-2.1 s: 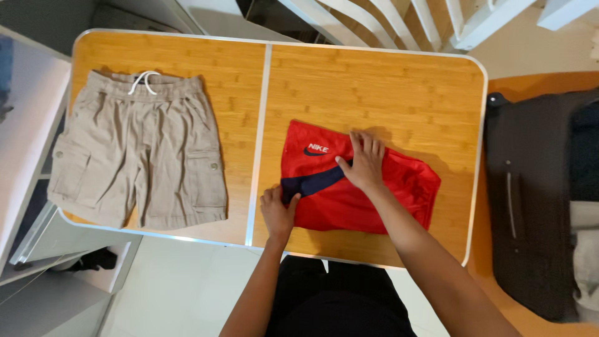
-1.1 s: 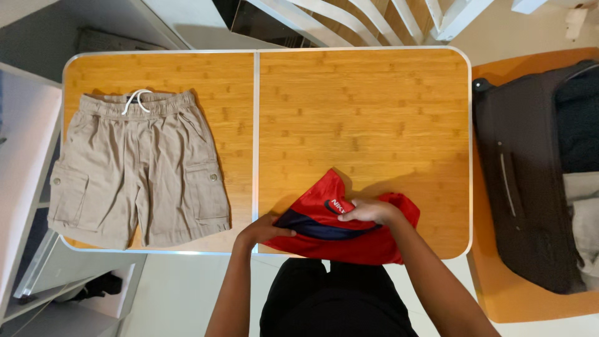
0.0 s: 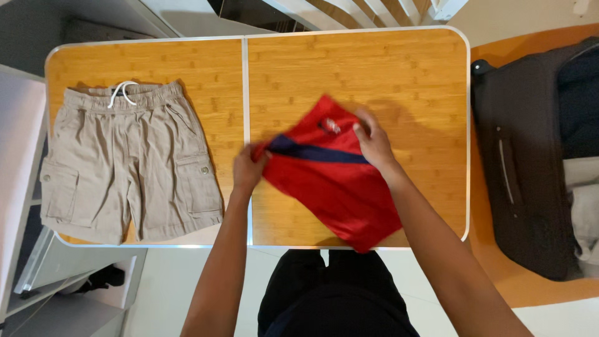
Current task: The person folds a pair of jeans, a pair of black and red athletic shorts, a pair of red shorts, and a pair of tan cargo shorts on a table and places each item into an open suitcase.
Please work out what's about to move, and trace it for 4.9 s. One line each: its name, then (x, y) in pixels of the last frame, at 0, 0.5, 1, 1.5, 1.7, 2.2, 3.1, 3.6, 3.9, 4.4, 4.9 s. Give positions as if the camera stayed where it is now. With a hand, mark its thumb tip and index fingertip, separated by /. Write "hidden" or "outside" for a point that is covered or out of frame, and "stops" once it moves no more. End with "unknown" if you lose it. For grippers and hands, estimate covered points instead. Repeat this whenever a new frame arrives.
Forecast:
red Nike shorts with navy stripe: (332, 173) (328, 169) (312, 185) (327, 176) (328, 177) (321, 191) (322, 186) (322, 183) (321, 184) (322, 182) (321, 177)
left hand: (268, 156)/(262, 148) (332, 220)/(323, 183) (288, 184)/(278, 164) (281, 187)/(262, 167) (289, 191)/(264, 166) (295, 196)/(280, 171) (312, 205)/(281, 161) (311, 203)/(280, 159) (311, 202)/(279, 160) (310, 202)/(278, 159) (311, 197)/(279, 156)
right hand: (352, 129)/(357, 119) (342, 191)/(347, 166) (313, 191)/(316, 168) (331, 179)/(337, 155) (320, 194)/(324, 170) (318, 210)/(318, 188) (362, 159)/(376, 138) (339, 201)/(347, 181) (351, 197)/(364, 179) (353, 193)/(362, 173) (307, 177)/(311, 155)

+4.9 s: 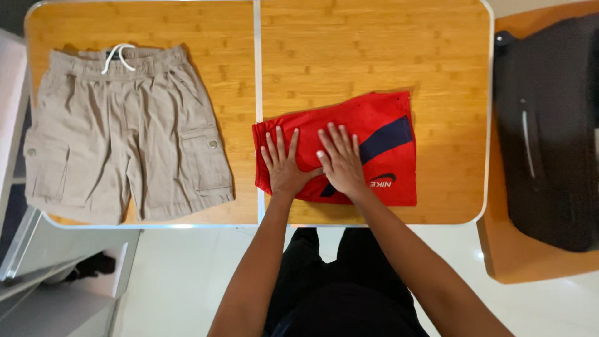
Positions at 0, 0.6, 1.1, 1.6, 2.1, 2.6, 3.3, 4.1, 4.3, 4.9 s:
red Nike shorts with navy stripe: (339, 152) (347, 152) (352, 150) (350, 149) (349, 147) (351, 150) (357, 147) (391, 152) (388, 151) (406, 162)
left hand: (327, 172)/(294, 128) (337, 167)/(303, 131) (316, 133)/(292, 115) (314, 138)/(290, 121) (313, 135)/(290, 118) (290, 168)/(269, 161) (316, 147)/(293, 138) (374, 160)/(351, 139) (361, 156)/(345, 142) (348, 165)/(336, 157)
right hand: (324, 151)/(329, 128) (389, 121)/(399, 99) (399, 119)/(409, 96) (344, 142)/(347, 117) (374, 120)/(383, 96) (355, 164)/(360, 141) (371, 150)/(375, 129) (402, 130)/(386, 126) (402, 127)/(385, 123) (428, 146)/(405, 137)

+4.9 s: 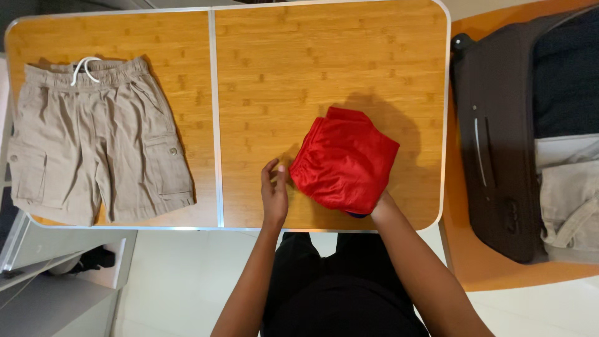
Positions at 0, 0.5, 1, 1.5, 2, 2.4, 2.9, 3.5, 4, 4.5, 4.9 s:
red Nike shorts with navy stripe: (345, 163) (390, 148) (440, 175) (437, 243) (488, 230) (552, 213) outside outside (590, 55) (587, 54) (578, 55)
left hand: (283, 167)/(276, 159) (413, 174)/(407, 147) (444, 229)/(439, 200) (392, 244)/(417, 213) (468, 237)/(478, 207) (506, 216)/(496, 181) outside/(578, 105) (591, 55)/(551, 41) outside outside outside/(586, 18)
right hand: (362, 147)/(347, 139) (418, 145)/(391, 129) (487, 163)/(450, 140) (418, 274)/(426, 238) outside/(570, 230) outside outside outside outside outside outside

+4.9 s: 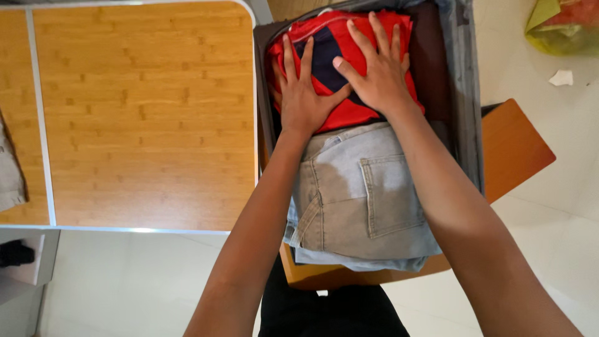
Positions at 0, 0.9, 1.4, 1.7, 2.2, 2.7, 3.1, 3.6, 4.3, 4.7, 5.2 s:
red Nike shorts with navy stripe: (342, 69) (347, 62) (357, 71) (357, 71) (357, 71) hidden hidden hidden hidden hidden hidden
left hand: (350, 88)/(308, 37) (341, 93)/(306, 52) (278, 229)/(265, 206) (241, 261)/(234, 242) (157, 306)/(154, 287) outside outside outside outside outside outside
right hand: (336, 67)/(352, 25) (352, 63)/(363, 27) (346, 214)/(351, 185) (333, 220)/(342, 183) (190, 278)/(194, 258) outside/(63, 302) outside/(19, 316) outside outside outside outside

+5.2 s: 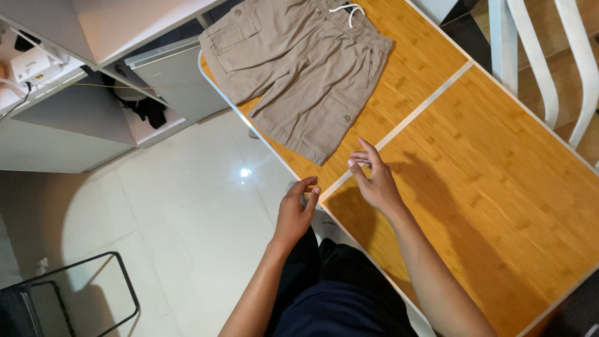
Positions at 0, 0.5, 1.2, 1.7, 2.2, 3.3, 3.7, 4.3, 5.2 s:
tan cargo shorts: (299, 71) (298, 68) (303, 68) (302, 70) (308, 84) (317, 90) (314, 87) (317, 86) (346, 99)
left hand: (318, 188)/(313, 177) (334, 165)/(323, 149) (333, 151)/(331, 143) (309, 154)/(312, 155) (285, 159)/(283, 147) (247, 76)/(244, 66) (298, 90)/(290, 69) (266, 85)/(240, 80) (343, 83)/(345, 76)
right hand: (350, 161)/(360, 138) (356, 114)/(368, 99) (377, 73)/(384, 80) (379, 90)/(386, 94) (399, 102)/(403, 93) (330, 74)/(340, 52) (318, 83)/(328, 61) (368, 65)/(394, 48) (395, 90)/(388, 99)

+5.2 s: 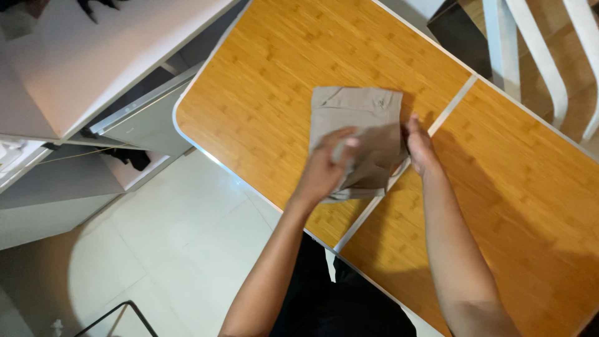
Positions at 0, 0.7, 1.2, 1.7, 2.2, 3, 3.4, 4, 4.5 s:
tan cargo shorts: (356, 140) (357, 142) (358, 174) (424, 248) outside outside outside outside outside
left hand: (357, 149)/(356, 134) (335, 144)/(314, 134) (336, 160)/(328, 158) (408, 239)/(396, 212) outside/(476, 290) outside/(492, 321) outside outside outside
right hand: (409, 119)/(400, 124) (380, 130)/(405, 123) (386, 168)/(390, 165) (462, 259)/(467, 247) outside outside outside outside outside

